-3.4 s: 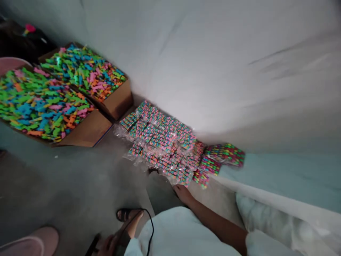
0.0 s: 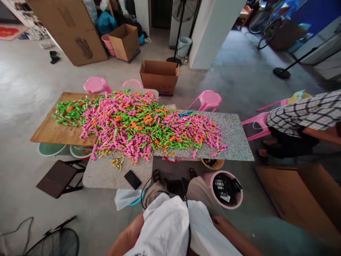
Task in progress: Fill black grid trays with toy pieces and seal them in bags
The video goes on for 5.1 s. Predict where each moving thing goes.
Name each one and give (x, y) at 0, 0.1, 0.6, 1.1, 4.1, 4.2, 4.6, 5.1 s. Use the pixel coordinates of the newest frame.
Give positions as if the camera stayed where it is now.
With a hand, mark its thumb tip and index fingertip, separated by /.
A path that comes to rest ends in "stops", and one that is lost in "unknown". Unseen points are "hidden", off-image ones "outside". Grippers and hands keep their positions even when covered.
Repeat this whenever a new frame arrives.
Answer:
black grid tray: hidden hidden hidden hidden (220, 184) (218, 182) (211, 171) (180, 161)

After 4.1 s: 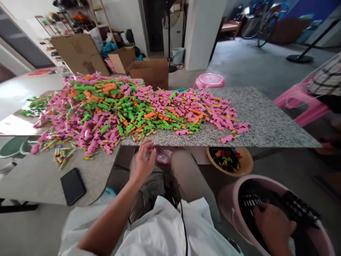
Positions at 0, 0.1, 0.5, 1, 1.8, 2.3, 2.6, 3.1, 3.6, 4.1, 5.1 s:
black grid tray: (251, 203) (246, 196) (215, 157) (156, 147) (170, 149) (154, 139) (157, 139) (157, 144) (155, 149) (155, 152) (168, 149)
pink toy piece: (183, 132) (183, 132) (183, 132) (180, 132) (188, 124) (197, 122) (184, 126) (168, 137) (169, 140) (170, 133) (166, 126)
left hand: (154, 150)/(153, 144) (151, 150)/(150, 145) (169, 153)/(172, 146) (155, 140)/(155, 142) (159, 159)/(171, 152) (150, 144)/(152, 141) (147, 140)/(150, 141) (152, 141)/(153, 143) (144, 140)/(151, 146) (152, 147)/(154, 149) (161, 157)/(167, 149)

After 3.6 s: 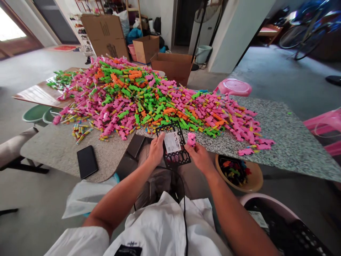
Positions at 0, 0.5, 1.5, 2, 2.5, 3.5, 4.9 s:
black grid tray: (173, 144) (172, 147) (182, 148) stops
pink toy piece: (191, 139) (193, 132) (184, 124) (178, 124) (176, 121) stops
pink toy piece: hidden hidden hidden hidden hidden (223, 126) (176, 126)
left hand: (165, 133)/(169, 141) (172, 142)/(171, 145) (174, 153)/(181, 147) (171, 152)/(181, 147) (168, 148)/(180, 144) stops
right hand: (185, 144)/(187, 148) (186, 137)/(187, 143) (177, 131)/(177, 133) (175, 131)/(175, 133) (222, 126)/(222, 125) (221, 131)/(220, 132) (176, 136)/(176, 136)

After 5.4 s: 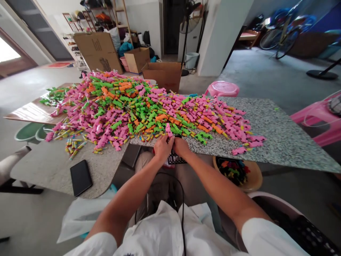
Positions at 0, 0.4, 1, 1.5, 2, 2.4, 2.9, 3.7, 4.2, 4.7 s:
black grid tray: (176, 154) (176, 154) (178, 149) (176, 149) (173, 150) (176, 148) stops
pink toy piece: hidden hidden hidden hidden (213, 118) (207, 120) (181, 134) (175, 135) stops
left hand: (173, 137)/(170, 139) (172, 137)/(170, 140) (171, 145)/(168, 138) (170, 144)/(170, 141) (168, 144)/(169, 141) (169, 143)/(170, 141) stops
right hand: (171, 141)/(171, 142) (172, 141)/(171, 143) (201, 131)/(197, 131) (205, 129)/(207, 129) (207, 123)/(203, 119) (198, 124)/(199, 127) (177, 141)/(178, 143) (205, 135)/(203, 134) (224, 128)/(224, 130) (226, 127)/(220, 124)

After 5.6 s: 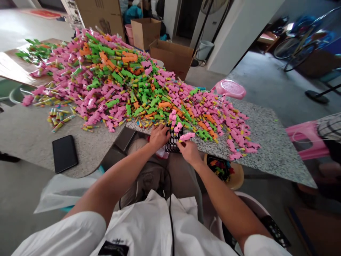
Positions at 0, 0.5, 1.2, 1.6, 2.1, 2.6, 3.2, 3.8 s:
pink toy piece: (187, 137) (179, 136) (178, 134) (180, 136) (181, 136) (181, 136) (179, 136) (178, 134)
pink toy piece: (231, 145) (231, 145) (231, 144) (226, 135) (192, 146) (187, 144) (186, 145) (185, 142)
right hand: (178, 142)/(179, 146) (179, 142)/(178, 142) (235, 141)/(228, 138) (220, 142)/(221, 143) (186, 149)/(186, 149) (180, 150)/(182, 150) stops

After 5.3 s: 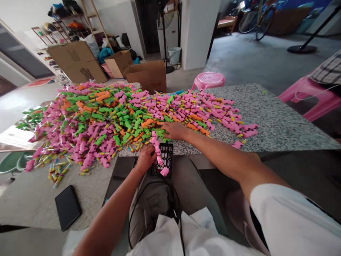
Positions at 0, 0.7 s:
green toy piece: (161, 133) (172, 135)
right hand: (165, 134)/(162, 130) (170, 143)/(171, 139)

